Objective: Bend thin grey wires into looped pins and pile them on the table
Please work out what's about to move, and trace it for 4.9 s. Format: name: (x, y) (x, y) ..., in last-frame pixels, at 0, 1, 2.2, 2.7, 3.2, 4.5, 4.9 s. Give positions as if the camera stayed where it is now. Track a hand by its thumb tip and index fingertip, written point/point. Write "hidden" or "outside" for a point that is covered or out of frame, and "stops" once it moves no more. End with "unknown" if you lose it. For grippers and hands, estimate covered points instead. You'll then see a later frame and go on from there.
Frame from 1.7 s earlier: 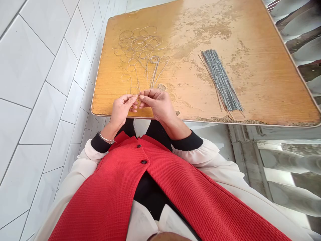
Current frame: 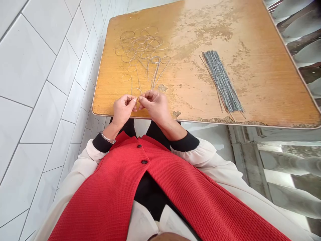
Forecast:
thin grey wire: (138, 97) (139, 95) (138, 82) (135, 71) hidden hidden hidden
left hand: (137, 98)/(136, 101) (135, 93)/(133, 97) (119, 85)/(119, 81) (121, 91)/(122, 88) (122, 91)/(124, 86) (123, 87)/(125, 77) (131, 103)/(133, 97)
right hand: (135, 97)/(141, 100) (135, 94)/(140, 96) (138, 82)/(139, 77) (136, 76)/(134, 74) (133, 102)/(127, 102) (158, 99)/(154, 98) (211, 72)/(212, 73)

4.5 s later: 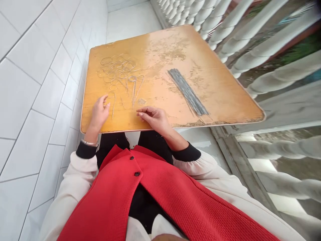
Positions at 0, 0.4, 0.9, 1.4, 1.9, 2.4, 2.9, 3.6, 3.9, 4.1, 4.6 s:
thin grey wire: hidden hidden (178, 89) (185, 86) (136, 113) (127, 106) (128, 97) (126, 100) (127, 98) (129, 96) (132, 102)
left hand: (109, 104)/(109, 96) (117, 118)/(119, 112) (116, 117)/(117, 111) (115, 115)/(116, 110) (125, 106)/(130, 102) (113, 98)/(111, 102) (117, 91)/(119, 96) (119, 88)/(119, 97) (121, 90)/(119, 105) (122, 90)/(120, 106) (118, 105)/(123, 102)
right hand: (140, 112)/(137, 112) (178, 86)/(179, 86) (181, 85)/(182, 82) (183, 79)/(182, 81) (125, 111)/(131, 110) (130, 110)/(134, 112) (129, 96)/(132, 101) (126, 99)/(128, 104) (128, 96)/(130, 103) (129, 94)/(132, 102) (130, 96)/(133, 103)

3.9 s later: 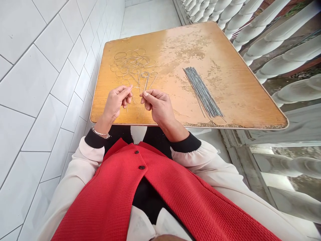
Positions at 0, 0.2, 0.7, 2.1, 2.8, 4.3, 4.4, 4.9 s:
thin grey wire: (139, 91) (141, 89) (143, 96) (142, 99) (139, 96) (140, 98) stops
left hand: (135, 82)/(130, 97) (135, 83)/(131, 99) (129, 98)/(134, 95) (143, 105)/(135, 104) (131, 93)/(134, 98) (133, 103)/(134, 103) (133, 104)/(134, 103) (136, 104)/(136, 105)
right hand: (140, 89)/(141, 97) (142, 88)/(143, 96) (142, 90)/(144, 98) (143, 95)/(143, 99) (139, 97)/(139, 101) stops

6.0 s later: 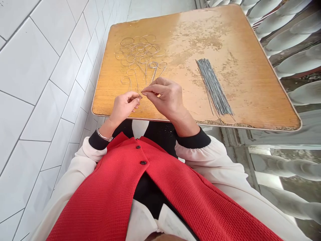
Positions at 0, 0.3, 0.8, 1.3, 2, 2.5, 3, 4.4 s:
left hand: (139, 99)/(141, 100) (139, 97)/(142, 97) (138, 90)/(136, 92) (139, 94)/(139, 95) (139, 90)/(142, 97) (143, 97)/(144, 97) (141, 92)/(143, 100) (134, 90)/(137, 98)
right hand: (144, 92)/(140, 95) (144, 89)/(141, 92) (144, 93)/(145, 97) (142, 95)/(143, 99) (143, 91)/(145, 98) (144, 91)/(146, 100) (143, 93)/(146, 101) (142, 98)/(141, 99)

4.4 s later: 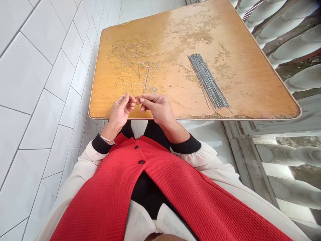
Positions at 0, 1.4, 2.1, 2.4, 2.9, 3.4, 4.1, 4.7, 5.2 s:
thin grey wire: (137, 98) (143, 101) (143, 101) (142, 102) (143, 99) (144, 97) (139, 99) (139, 97) (137, 97)
left hand: (128, 92)/(132, 99) (136, 101)/(133, 102) (136, 101)/(141, 101) (135, 100)/(139, 100) (134, 100)/(136, 92) (128, 96)/(127, 92) (133, 101)/(137, 97) (122, 97)/(121, 91) (131, 93)/(130, 96)
right hand: (136, 99)/(136, 100) (138, 97)/(137, 98) (137, 97)/(136, 97) (136, 99)/(135, 100) (139, 96)/(136, 95) (140, 95)/(139, 95) (135, 97)/(136, 102) (135, 93)/(136, 92) (134, 94)/(135, 95)

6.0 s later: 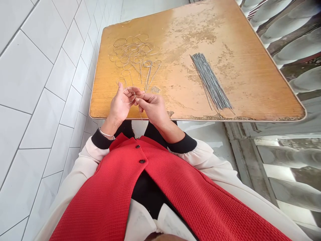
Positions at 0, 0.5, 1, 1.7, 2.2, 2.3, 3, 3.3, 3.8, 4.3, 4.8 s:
left hand: (119, 80)/(140, 91) (123, 83)/(139, 91) (114, 81)/(135, 86) (132, 97)/(132, 99) (132, 97)/(131, 101) (132, 97)/(131, 101) (134, 104)/(135, 88) (132, 103)/(134, 95) (135, 102)/(130, 103) (135, 102)/(131, 101) (136, 105)/(134, 105)
right hand: (134, 98)/(135, 105) (133, 99)/(132, 104) (132, 98)/(133, 103) (133, 97)/(134, 96) (132, 96)/(134, 96) (132, 96)/(134, 95) (133, 99)/(135, 98) (132, 98)/(135, 99) (132, 99)/(139, 102) (133, 97)/(139, 100) (133, 100)/(140, 104)

